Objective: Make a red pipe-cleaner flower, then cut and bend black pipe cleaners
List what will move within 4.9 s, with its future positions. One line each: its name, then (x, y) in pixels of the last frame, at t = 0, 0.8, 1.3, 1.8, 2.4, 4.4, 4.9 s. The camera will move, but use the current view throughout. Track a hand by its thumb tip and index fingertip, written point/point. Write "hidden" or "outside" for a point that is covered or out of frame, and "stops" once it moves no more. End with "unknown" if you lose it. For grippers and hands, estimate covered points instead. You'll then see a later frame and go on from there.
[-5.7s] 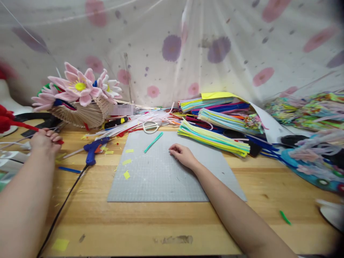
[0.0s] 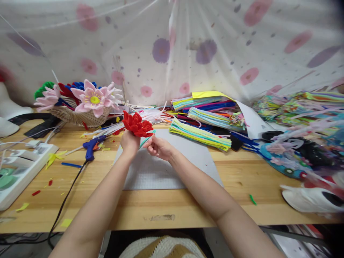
red pipe-cleaner flower: (137, 125) (138, 129) (126, 123) (131, 127) (129, 135) (26, 106) (62, 114)
right hand: (148, 131)/(144, 145) (142, 135)/(142, 140) (146, 154)/(142, 151) (149, 140)/(146, 140) (143, 138)/(140, 139) (160, 139)/(157, 137) (160, 139)/(158, 137)

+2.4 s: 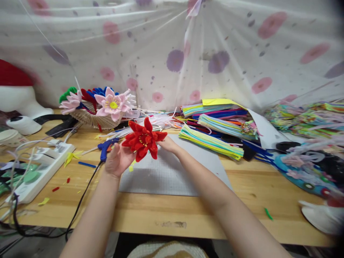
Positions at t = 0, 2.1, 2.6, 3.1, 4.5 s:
red pipe-cleaner flower: (144, 139) (57, 109) (83, 116) stops
teal pipe cleaner: (156, 144) (156, 144) (156, 144) (156, 144) (166, 146)
left hand: (120, 139)/(134, 134) (60, 112)/(60, 108) (84, 118)/(87, 116) (115, 136)/(111, 134) (160, 147)/(159, 148)
right hand: (155, 142)/(152, 143) (170, 144)/(167, 142) (171, 144)/(168, 142) (171, 144)/(168, 142) (170, 145)/(171, 144)

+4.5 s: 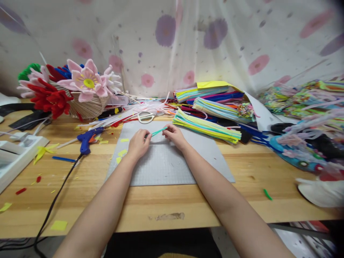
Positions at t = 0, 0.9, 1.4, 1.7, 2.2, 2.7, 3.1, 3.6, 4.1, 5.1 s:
teal pipe cleaner: (158, 132) (145, 138) (130, 134) (132, 135) (137, 135) (146, 131) (146, 129) (158, 130) (159, 132) (152, 133)
white-handled scissors: (145, 117) (145, 117) (142, 117) (143, 117) (159, 128) (175, 130) (167, 138) (169, 134) (170, 135) (189, 137)
left hand: (151, 135)/(151, 136) (149, 135)/(146, 133) (129, 127)/(131, 128) (131, 127)/(132, 127) (138, 127)/(138, 128) (149, 133)/(146, 133) (148, 132)/(146, 131) (157, 135)/(159, 134) (156, 137)/(158, 142) (146, 134)/(150, 132)
right hand: (163, 131)/(164, 131) (170, 127)/(169, 125) (141, 119)/(144, 116) (139, 116)/(143, 117) (160, 130)/(159, 126) (175, 120)/(168, 133) (170, 123)/(159, 145) (173, 121)/(160, 136) (175, 121)/(164, 136) (191, 140)/(192, 141)

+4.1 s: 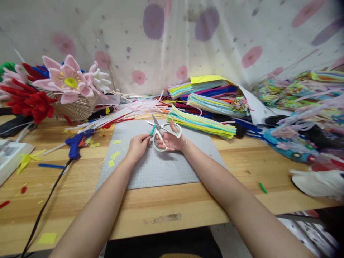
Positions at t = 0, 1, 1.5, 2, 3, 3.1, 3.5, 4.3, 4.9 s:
teal pipe cleaner: (153, 132) (146, 133) (141, 133) (130, 121) stops
white-handled scissors: (163, 135) (183, 136) (187, 139) (192, 135) stops
bundle of yellow, teal and pink pipe cleaners: (202, 123) (202, 123) (202, 123) (201, 123) (202, 124) (202, 124) (201, 124) (201, 127) (195, 124)
left hand: (150, 137)/(152, 142) (139, 134)/(144, 132) (133, 134)/(134, 125) (139, 140)/(146, 132) (169, 125)/(171, 120) (169, 124)/(170, 119) (165, 122)/(167, 124) (181, 123)/(181, 124) (159, 106)/(157, 109)
right hand: (168, 119)/(158, 136) (186, 139)/(187, 139) (190, 138)/(189, 138) (192, 120)/(190, 119) (183, 125)/(184, 116) (182, 125)/(182, 113) (184, 124)/(179, 117) (184, 126)/(185, 117) (183, 126)/(178, 116)

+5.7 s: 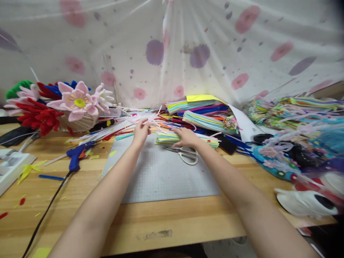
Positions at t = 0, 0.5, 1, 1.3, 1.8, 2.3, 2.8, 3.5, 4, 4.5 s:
bundle of yellow, teal and pink pipe cleaners: (187, 138) (188, 138) (187, 125) (181, 130) (187, 133) (187, 134) stops
left hand: (150, 122)/(149, 119) (147, 128)/(146, 120) (157, 136)/(155, 129) (161, 142)/(159, 134) (153, 143)/(149, 137) (115, 150)/(112, 150) (110, 155)/(109, 153) (123, 156)/(119, 147) (148, 144)/(146, 137) (189, 141)/(188, 127)
right hand: (174, 145)/(172, 130) (191, 146)/(185, 132) (191, 132)/(188, 120) (185, 136)/(181, 125) (188, 137)/(186, 123) (183, 136)/(182, 125) (180, 138)/(179, 134) (177, 142)/(175, 140) (181, 140)/(178, 137) (208, 140)/(209, 138)

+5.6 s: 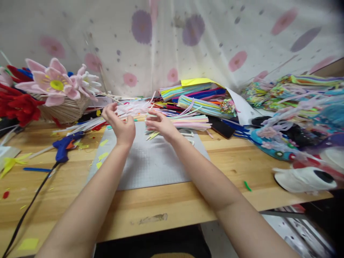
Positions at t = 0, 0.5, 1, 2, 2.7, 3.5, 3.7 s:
bundle of yellow, teal and pink pipe cleaners: (181, 123) (177, 118) (176, 115) (173, 120) stops
single pale pink pipe cleaner: (187, 110) (187, 110) (187, 110) (189, 103) (187, 103) (143, 132) (147, 129)
left hand: (129, 119)/(120, 105) (131, 137)/(131, 131) (115, 134)/(117, 128) (127, 139)/(130, 135) (172, 131)/(172, 128) (137, 128)/(142, 133) (144, 135)/(148, 138)
right hand: (149, 121)/(149, 114) (176, 124)/(174, 122) (175, 119)/(174, 119) (179, 116)/(179, 115) (193, 104)/(189, 103) (152, 123)/(157, 127) (152, 112)/(152, 125)

